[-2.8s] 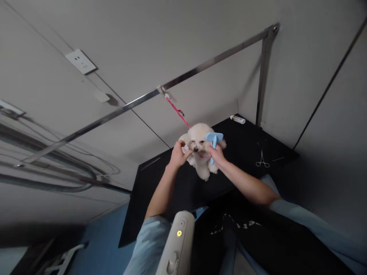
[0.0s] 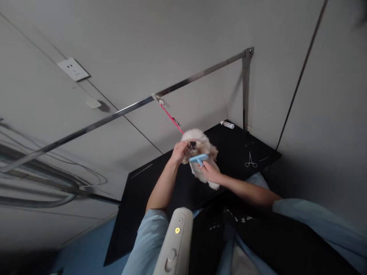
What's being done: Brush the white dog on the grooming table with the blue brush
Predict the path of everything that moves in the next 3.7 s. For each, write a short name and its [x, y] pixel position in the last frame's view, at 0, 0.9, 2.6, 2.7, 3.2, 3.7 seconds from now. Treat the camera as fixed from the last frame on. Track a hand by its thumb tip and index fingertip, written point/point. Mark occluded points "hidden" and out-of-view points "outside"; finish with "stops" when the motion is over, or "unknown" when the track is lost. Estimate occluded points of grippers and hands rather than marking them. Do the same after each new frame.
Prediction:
blue slicker brush: [200, 161] [205, 156] [197, 171] [197, 181] [196, 166] [195, 171]
left hand: [188, 142]/[193, 144] [196, 135]/[198, 140] [186, 142]/[189, 143] [185, 141]/[189, 142] [181, 143]/[185, 144] [182, 148]/[185, 150]
right hand: [196, 169]/[200, 171] [199, 166]/[201, 167] [191, 176]/[195, 177] [189, 178]/[194, 179] [190, 174]/[194, 175] [189, 175]/[193, 176]

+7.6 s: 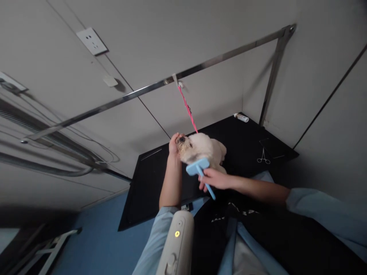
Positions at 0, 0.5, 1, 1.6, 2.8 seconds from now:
blue slicker brush: [200, 172] [205, 173] [204, 175] [209, 189] [213, 194]
small white dog: [205, 152] [208, 152] [210, 153] [207, 156] [213, 156]
right hand: [198, 181]/[201, 182] [200, 181]/[204, 184] [200, 181]/[203, 184] [206, 194]/[210, 195] [209, 195]/[212, 197]

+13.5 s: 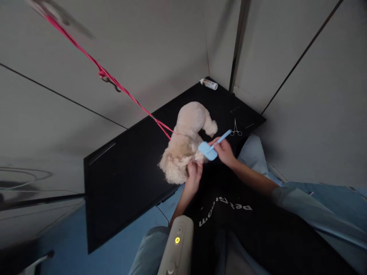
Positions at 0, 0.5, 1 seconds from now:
blue slicker brush: [212, 147] [205, 154] [213, 144]

